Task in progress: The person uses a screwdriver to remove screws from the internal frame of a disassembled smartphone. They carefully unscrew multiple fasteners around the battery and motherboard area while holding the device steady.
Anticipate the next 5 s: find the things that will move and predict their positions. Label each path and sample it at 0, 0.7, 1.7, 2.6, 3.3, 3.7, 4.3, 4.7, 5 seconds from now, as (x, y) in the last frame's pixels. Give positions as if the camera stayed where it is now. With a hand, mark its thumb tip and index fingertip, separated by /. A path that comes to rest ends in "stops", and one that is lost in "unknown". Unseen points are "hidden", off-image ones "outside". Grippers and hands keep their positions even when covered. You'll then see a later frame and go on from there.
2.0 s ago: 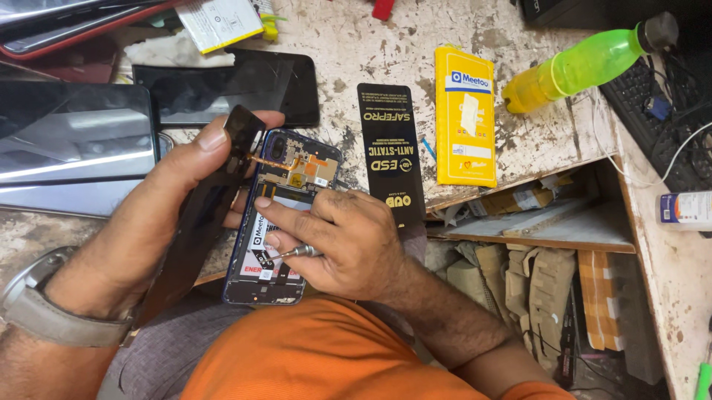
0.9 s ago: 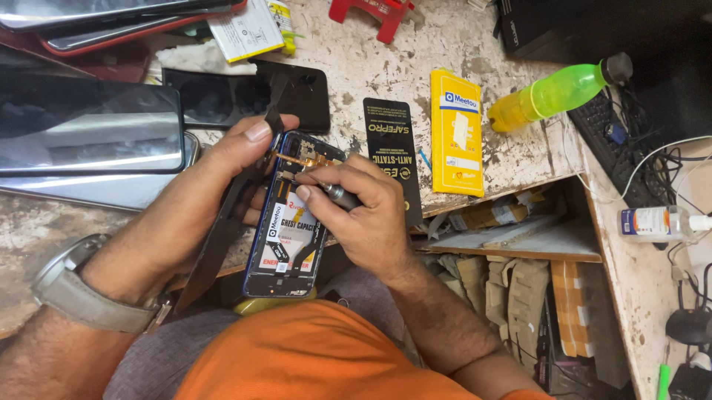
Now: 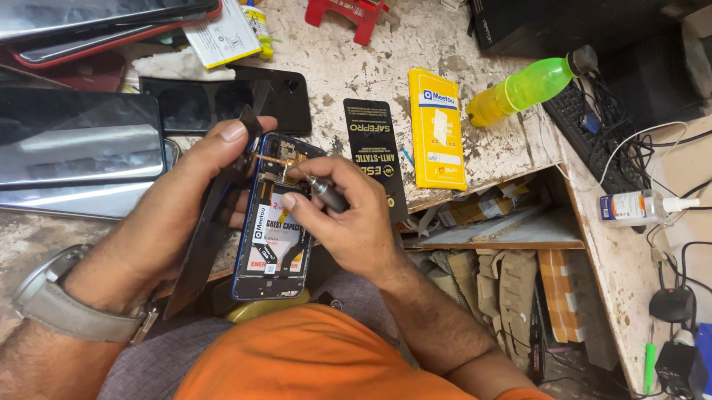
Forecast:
opened blue smartphone with attached black back cover: (278, 218) (281, 202) (245, 185) (247, 188) (252, 195) (248, 195) (251, 202) (250, 203) (249, 195)
small metal precision screwdriver: (323, 189) (354, 173) (355, 179) (324, 180) (279, 161) (274, 162) (270, 168) (275, 165) (287, 171)
black flex cable with white Meetoo label: (261, 224) (259, 210) (240, 211) (242, 213) (245, 218) stops
left hand: (234, 129)/(279, 132) (206, 120)/(255, 113) (134, 161)/(171, 108) (145, 161)/(177, 108) (144, 166)/(184, 111) (135, 173)/(178, 119) (147, 168)/(189, 118) (144, 166)/(189, 115) (137, 168)/(185, 114)
right hand: (290, 201)/(298, 174) (346, 196)/(331, 191) (334, 192)/(333, 159) (293, 194)/(290, 178) (248, 174)/(239, 159) (244, 179)/(233, 164) (245, 186)/(247, 168) (245, 183)/(242, 162) (254, 184)/(254, 160)

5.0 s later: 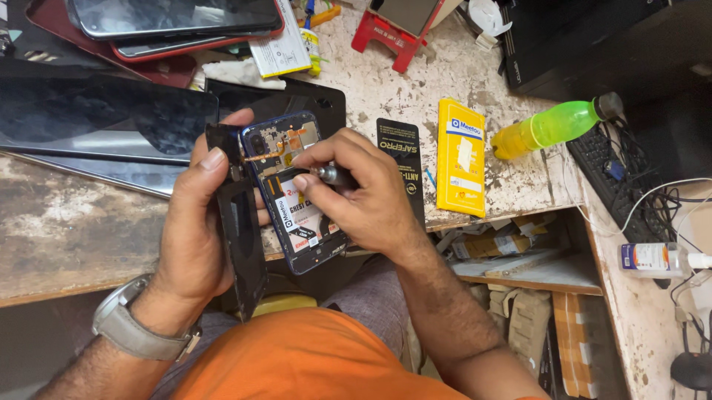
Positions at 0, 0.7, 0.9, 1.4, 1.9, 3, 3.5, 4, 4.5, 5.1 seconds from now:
small metal precision screwdriver: (330, 174) (337, 184) (324, 173) (317, 168) (310, 164) (287, 197) (293, 208) (298, 199) (300, 197) (309, 190)
left hand: (211, 155)/(250, 116) (234, 157)/(242, 115) (241, 162)/(237, 115) (241, 160)/(241, 117) (251, 164)/(248, 120) (237, 161)/(251, 126) (243, 156)/(257, 122) (235, 158)/(253, 122) stops
right hand: (300, 183)/(303, 162) (301, 186)/(303, 168) (292, 180)/(291, 161) (289, 182)/(283, 162) (289, 181)/(291, 164) (297, 180)/(273, 156) (294, 196)/(273, 160) (301, 188)/(265, 163) (298, 186)/(269, 163) (294, 177)/(276, 162)

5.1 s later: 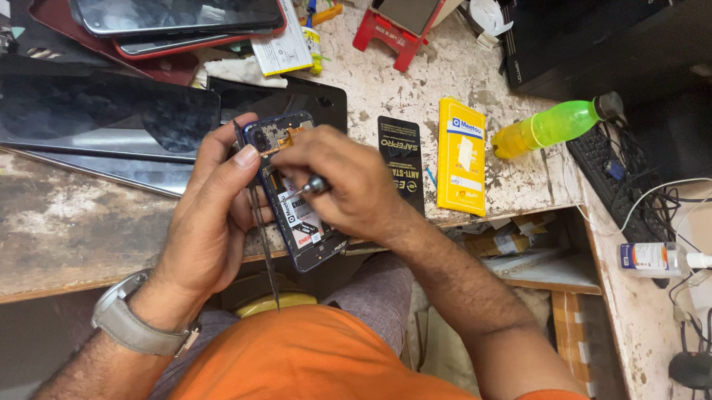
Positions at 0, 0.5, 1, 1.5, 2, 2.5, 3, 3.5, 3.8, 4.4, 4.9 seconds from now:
small metal precision screwdriver: (313, 186) (319, 188) (299, 189) (333, 183) (398, 181) (316, 228) (315, 227) (314, 236) (316, 239) (321, 233) (318, 238)
left hand: (240, 155)/(255, 120) (239, 154)/(255, 121) (243, 156)/(261, 123) (241, 157)/(259, 125) (241, 157)/(261, 123) (242, 163)/(258, 124) (243, 165)/(259, 126) (254, 191)/(261, 127) (264, 200)/(266, 127) (272, 203)/(271, 128) (274, 202)/(272, 128)
right hand: (297, 172)/(280, 156) (293, 180)/(283, 158) (296, 195)/(272, 172) (314, 185)/(303, 174) (380, 182)/(380, 171) (300, 225)/(282, 193) (305, 229)/(283, 199) (297, 232)/(284, 198) (298, 231)/(286, 200) (301, 227)/(289, 187) (298, 228)/(289, 198)

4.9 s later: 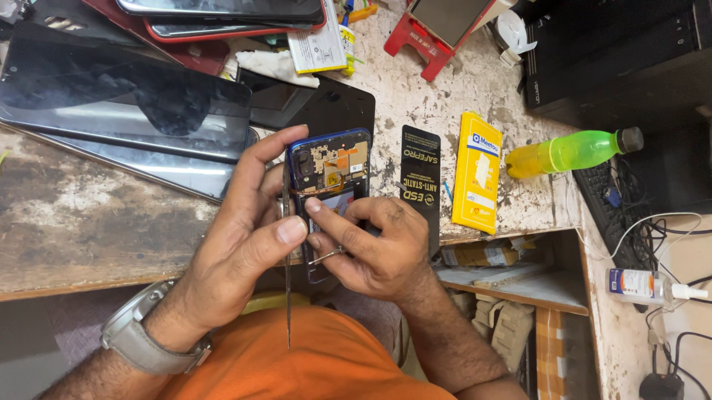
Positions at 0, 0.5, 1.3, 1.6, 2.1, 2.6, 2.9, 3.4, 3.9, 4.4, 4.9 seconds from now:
opened blue smartphone with attached black back cover: (329, 202) (332, 203) (326, 206) (328, 204) (329, 206) (327, 214) (324, 214) (323, 210) (323, 216) (317, 210) (325, 208)
small metal precision screwdriver: (336, 251) (339, 246) (338, 244) (389, 236) (380, 199) (358, 182) (372, 196) (338, 225) (349, 209) (343, 228) (365, 229)
black flex cable with white Meetoo label: (314, 224) (316, 224) (314, 226) (318, 229) (319, 231) (317, 236) (314, 235) (317, 235) (316, 237) (315, 224) (332, 238)
left hand: (305, 219)/(301, 131) (299, 223)/(302, 132) (286, 207)/(297, 133) (280, 200)/(291, 128) (281, 189)/(288, 130) (280, 198)/(294, 132) (273, 194)/(290, 133) (280, 191)/(294, 128) (282, 196)/(295, 134) (271, 186)/(288, 132) (275, 184)/(291, 130)
right hand: (314, 237)/(311, 207) (319, 236)/(313, 198) (317, 238)/(312, 202) (357, 218)/(365, 200) (352, 191)/(357, 175) (355, 199)/(354, 171) (337, 201)/(345, 181) (318, 208)/(318, 190) (319, 205)/(334, 188) (310, 233)/(320, 174) (327, 224)/(341, 192)

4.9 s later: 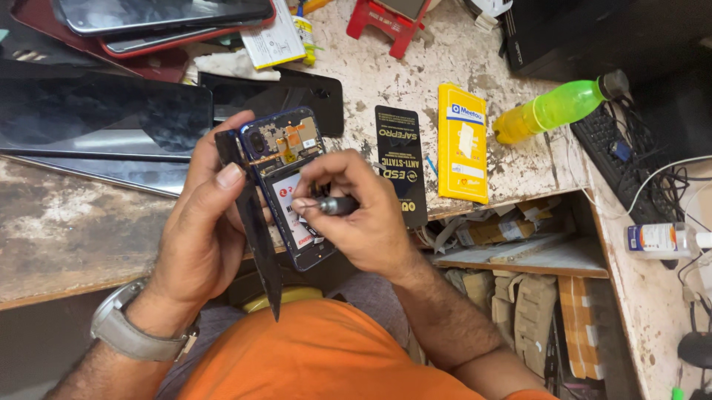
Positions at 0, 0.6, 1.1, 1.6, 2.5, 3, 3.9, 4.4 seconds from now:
opened blue smartphone with attached black back cover: (290, 189) (306, 185) (307, 185) (304, 186) stops
small metal precision screwdriver: (336, 206) (364, 199) (373, 213) (371, 227) (363, 218) (361, 215) (360, 227) (359, 235)
black flex cable with white Meetoo label: (305, 218) (319, 214) (323, 220) stops
left hand: (229, 170)/(250, 118) (243, 162)/(256, 118) (246, 161)/(258, 118) (244, 166)/(256, 121) stops
right hand: (298, 205)/(307, 172) (332, 196)/(326, 179) (334, 214)/(335, 214) (330, 217)/(343, 223) (328, 204)/(336, 181) (326, 202)/(334, 179) (320, 213)/(327, 188) (321, 212)/(336, 197)

